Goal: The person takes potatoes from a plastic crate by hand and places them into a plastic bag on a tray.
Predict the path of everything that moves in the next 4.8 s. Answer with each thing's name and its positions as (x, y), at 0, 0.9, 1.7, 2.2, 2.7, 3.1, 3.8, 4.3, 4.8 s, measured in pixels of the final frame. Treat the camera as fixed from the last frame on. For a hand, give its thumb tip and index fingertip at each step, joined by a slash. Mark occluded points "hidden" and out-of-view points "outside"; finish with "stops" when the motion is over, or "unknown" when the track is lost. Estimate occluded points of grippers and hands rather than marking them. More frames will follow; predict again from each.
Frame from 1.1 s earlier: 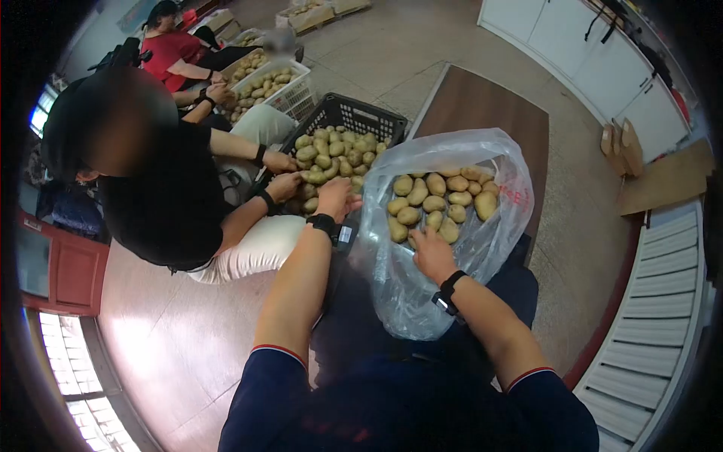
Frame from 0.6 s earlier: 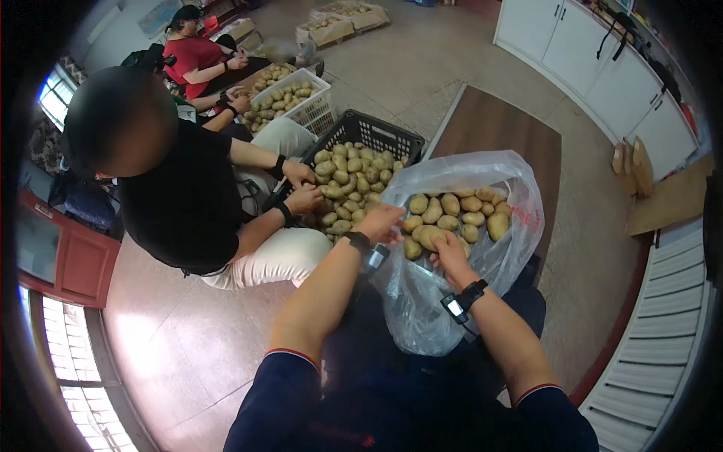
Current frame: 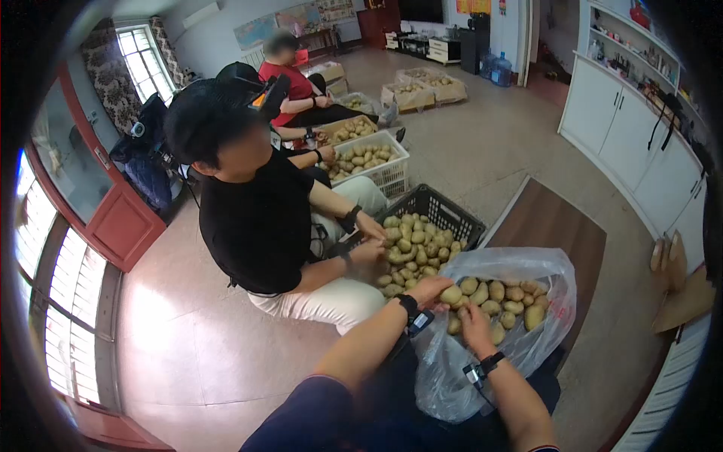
oval yellow potato: (472, 313) (477, 315) (458, 306) (434, 286) hidden hidden hidden hidden hidden
oblong yellow potato: (454, 323) (454, 323) (454, 322) (453, 321) (465, 327) (476, 332) (452, 300) (425, 275) hidden
left hand: (453, 278)/(452, 285) (420, 280)/(412, 273) (464, 283)/(462, 289) (443, 271)/(443, 277) (419, 278)/(417, 274) (446, 278)/(443, 279) (465, 283)/(462, 294) (424, 263)/(428, 267) (426, 277)/(426, 275)
right hand: (464, 309)/(467, 302) (473, 326)/(471, 319) (470, 298)/(464, 301) (460, 330)/(463, 317) (466, 336)/(461, 327) (471, 333)/(476, 321) (465, 311)/(471, 306) (491, 329)/(494, 318) (486, 331)/(486, 325)

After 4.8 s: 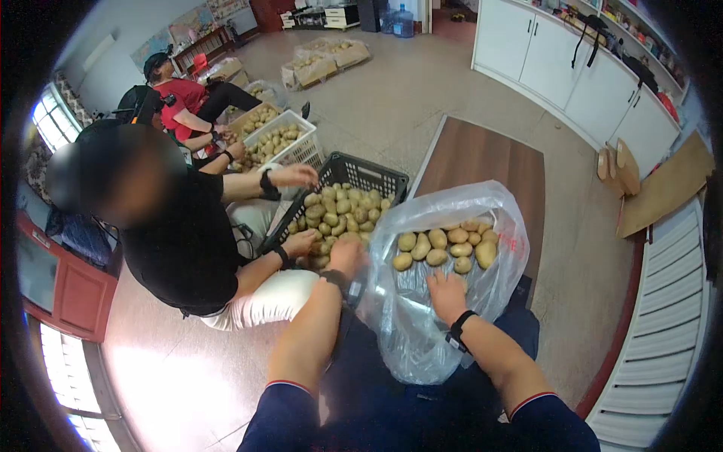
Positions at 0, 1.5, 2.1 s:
right hand: (437, 284)/(435, 277) (452, 294)/(451, 284) (436, 292)/(446, 278)

